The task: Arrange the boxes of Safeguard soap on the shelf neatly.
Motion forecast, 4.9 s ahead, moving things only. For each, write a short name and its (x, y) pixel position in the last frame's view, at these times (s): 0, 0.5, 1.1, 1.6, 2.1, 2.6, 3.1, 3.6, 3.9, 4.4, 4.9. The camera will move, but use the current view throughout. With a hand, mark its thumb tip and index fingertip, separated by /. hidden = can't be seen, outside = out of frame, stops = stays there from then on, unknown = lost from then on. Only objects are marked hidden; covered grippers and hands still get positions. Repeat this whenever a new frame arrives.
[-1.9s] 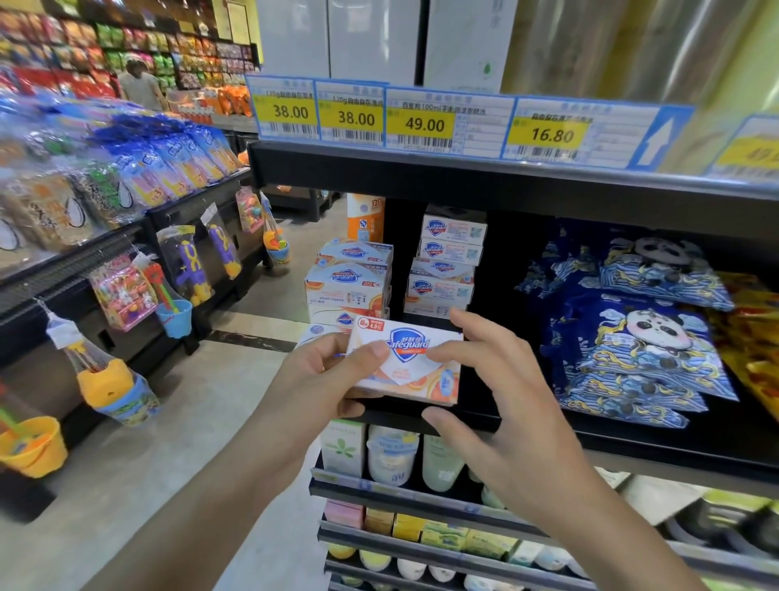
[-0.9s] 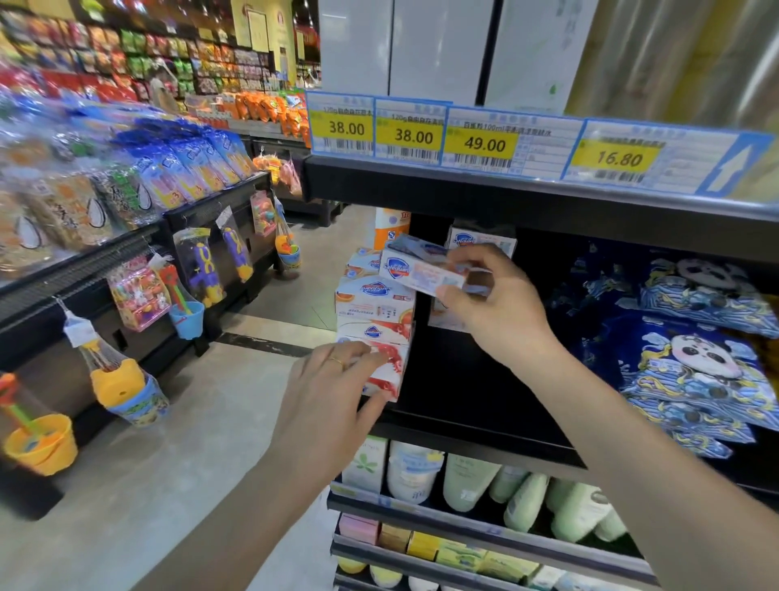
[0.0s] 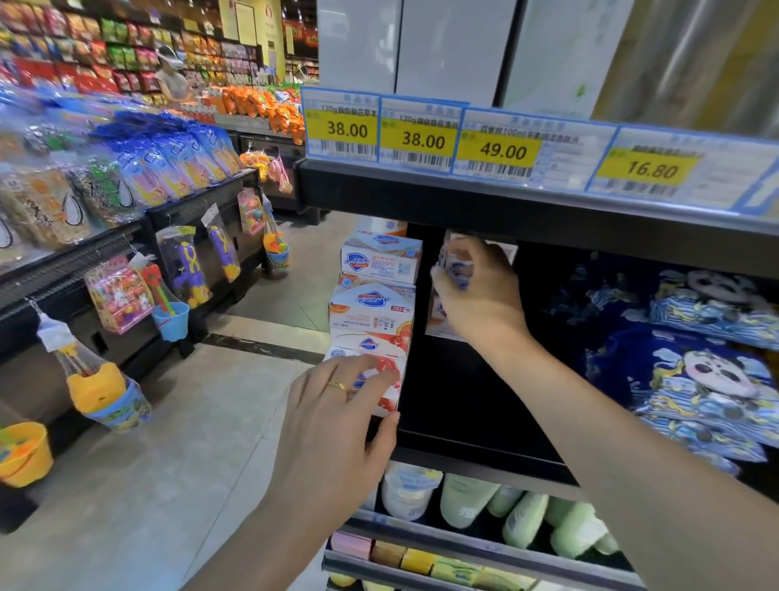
white and orange Safeguard soap box: hidden (458, 297) (468, 354) (471, 386) (469, 404) (490, 414) (485, 422) (473, 416) (462, 416) (467, 420) (481, 411)
left hand: (388, 418)/(389, 376) (402, 426)/(407, 405) (411, 374)/(403, 346) (427, 384)/(432, 358) (428, 391)/(432, 363) (411, 444)/(447, 359) (435, 444)/(454, 392) (442, 433)/(437, 390) (427, 418)/(435, 394) (433, 397)/(443, 413) (396, 440)/(430, 360)
right hand: (439, 264)/(448, 244) (477, 323)/(472, 284) (480, 388)/(476, 345) (487, 439)/(531, 360) (499, 463)/(505, 424) (539, 444)/(521, 402) (551, 437)/(511, 393) (507, 468)/(533, 374) (491, 479)/(511, 392) (493, 467)/(490, 420) (534, 443)/(503, 405)

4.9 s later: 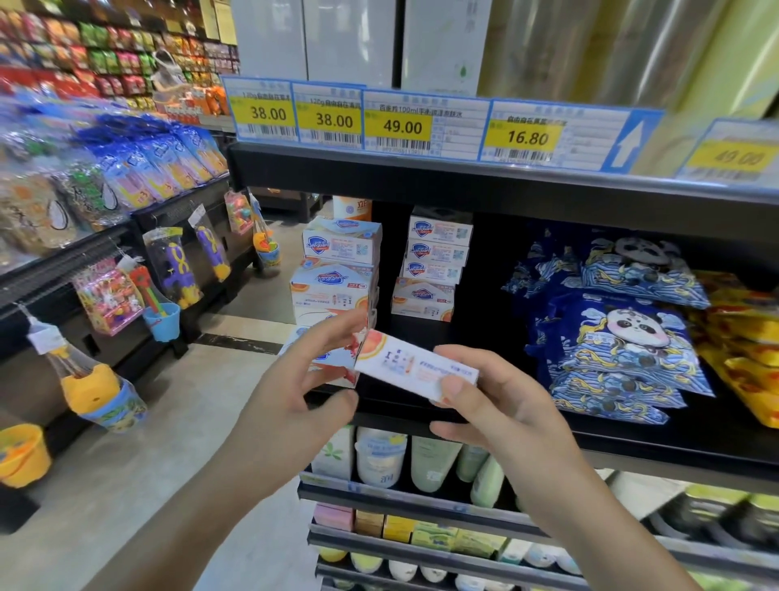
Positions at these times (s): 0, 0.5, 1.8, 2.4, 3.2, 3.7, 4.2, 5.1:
white and orange Safeguard soap box: (415, 366) (411, 383) (350, 266) (331, 260) stops
white and orange Safeguard soap box: (424, 300) (424, 300) (424, 300) (424, 300) (426, 323) (408, 376) (409, 378) (410, 382)
left hand: (344, 398)/(370, 323) (386, 407)/(380, 353) (349, 416)/(347, 381) (356, 410)/(359, 381) (355, 410)/(357, 380) (367, 364)/(368, 343) (369, 372)/(375, 352) (374, 402)/(383, 338)
right hand: (453, 387)/(433, 359) (462, 367)/(427, 378) (368, 285)/(374, 250) (399, 277)/(408, 256) (432, 348)/(436, 324) (419, 411)/(427, 383) (429, 423)/(426, 393) (444, 386)/(433, 356)

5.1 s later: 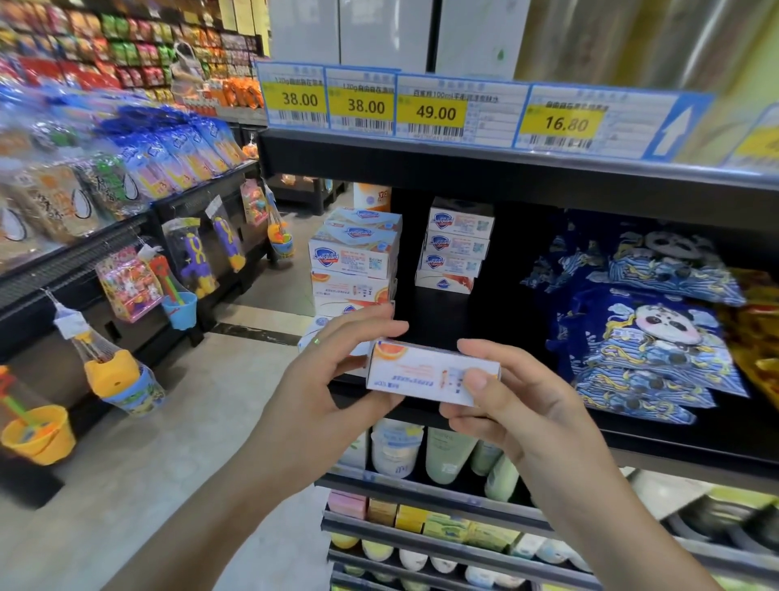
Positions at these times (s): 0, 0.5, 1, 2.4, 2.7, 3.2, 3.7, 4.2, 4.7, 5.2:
white and orange Safeguard soap box: (432, 373) (431, 362) (428, 365) (453, 363) (456, 367) (426, 375) (373, 348) (339, 329) stops
left hand: (397, 392)/(408, 328) (408, 389)/(404, 344) (406, 373)/(405, 352) (398, 404)/(394, 330) (408, 411)/(407, 310) (406, 408)/(383, 335) (345, 390)/(328, 340) (340, 421)/(348, 380) (381, 411)/(392, 373) (377, 403)/(388, 377)
right hand: (473, 376)/(458, 347) (498, 362)/(474, 337) (462, 421)/(456, 362) (483, 378)/(468, 346) (502, 355)/(471, 351) (456, 366)/(455, 340) (387, 371)/(411, 338) (350, 349)/(391, 295) (453, 306)/(471, 273) (464, 241)/(474, 200)

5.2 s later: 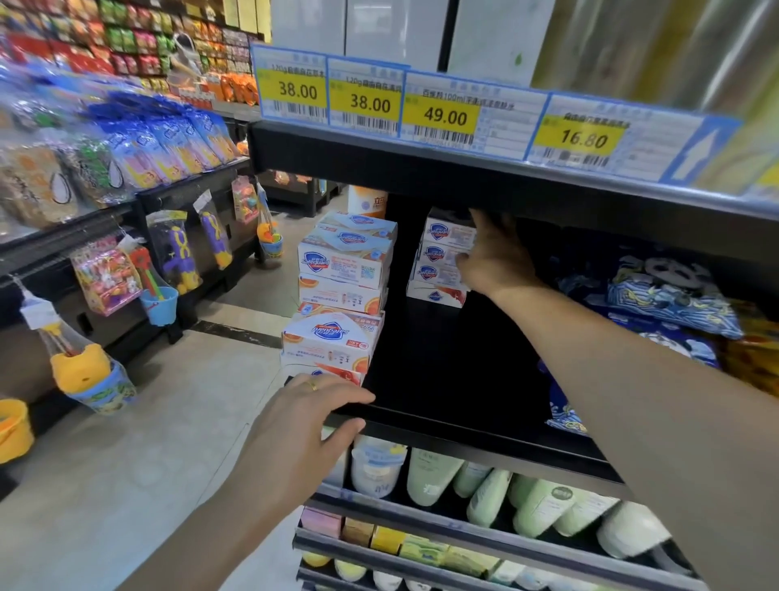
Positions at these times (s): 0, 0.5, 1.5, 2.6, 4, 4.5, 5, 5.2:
white and orange Safeguard soap box: (450, 232) (451, 233) (422, 395) (436, 420) (402, 392) (414, 397) (422, 401) (421, 410)
left hand: (360, 420)/(374, 393) (360, 419)/(373, 392) (415, 457)/(391, 340) (387, 440)/(401, 353) (366, 377)/(383, 379) (337, 378)/(359, 358) (381, 421)/(386, 354) (381, 426)/(381, 372)
right hand: (459, 254)/(471, 213) (476, 243)/(466, 213) (442, 439)/(437, 385) (459, 456)/(466, 387) (434, 460)/(422, 405) (438, 464)/(449, 393) (461, 441)/(445, 387) (465, 433)/(449, 387)

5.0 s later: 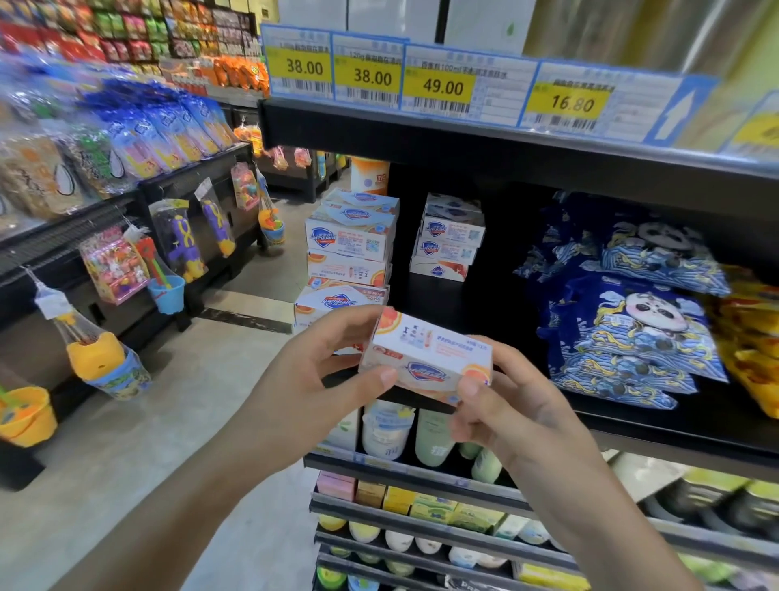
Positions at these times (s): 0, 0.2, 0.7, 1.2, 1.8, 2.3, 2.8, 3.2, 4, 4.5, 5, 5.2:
white and orange Safeguard soap box: (427, 357) (427, 365) (408, 361) (390, 335) (340, 286) stops
white and orange Safeguard soap box: (452, 229) (452, 229) (452, 229) (452, 229) (452, 229) (452, 229) (440, 227) (438, 216) (443, 355) (444, 360) (464, 359) (454, 371)
left hand: (391, 376)/(393, 316) (391, 380)/(389, 333) (378, 352)/(379, 340) (327, 300)/(357, 330) (353, 394)/(360, 363) (358, 385)/(364, 354) (359, 383)/(360, 358) (356, 386)/(359, 361) (412, 351)/(413, 335) (404, 359)/(413, 341) (387, 387)/(397, 321) (406, 395)/(422, 319)
right hand: (463, 388)/(448, 345) (468, 381)/(452, 344) (423, 436)/(459, 330) (411, 379)/(426, 332) (359, 308)/(372, 271) (441, 262)/(456, 229) (456, 245)/(450, 207) (460, 232)/(455, 199) (456, 403)/(449, 348) (468, 409)/(484, 333) (505, 384)/(488, 357) (500, 385)/(475, 362)

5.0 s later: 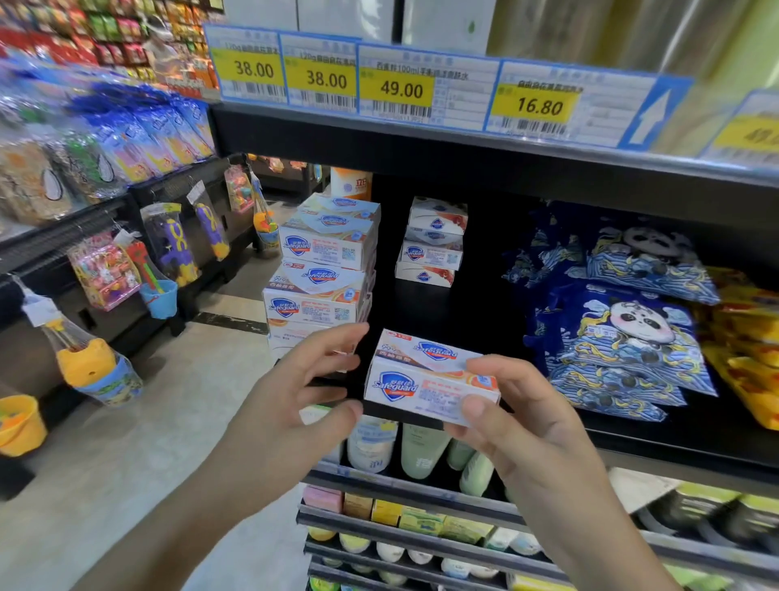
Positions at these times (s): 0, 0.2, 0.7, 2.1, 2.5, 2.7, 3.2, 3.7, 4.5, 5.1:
white and orange Safeguard soap box: (432, 378) (425, 389) (422, 379) (420, 358) (415, 366) (413, 374) (402, 364) (363, 270) (316, 265) (316, 265)
left hand: (358, 404)/(368, 334) (378, 413)/(393, 333) (393, 406)/(397, 354) (346, 388)/(373, 315) (381, 388)/(381, 327) (388, 395)/(384, 340) (374, 364)/(375, 343) (330, 416)/(347, 383) (331, 407)/(344, 382) (327, 403)/(341, 378)
right hand: (472, 407)/(461, 373) (468, 407)/(448, 378) (476, 375)/(449, 361) (468, 387)/(451, 343) (477, 363)/(441, 352) (487, 351)/(455, 338) (424, 419)/(422, 356) (383, 300)/(389, 259) (409, 247)/(422, 229) (438, 272)/(433, 235)

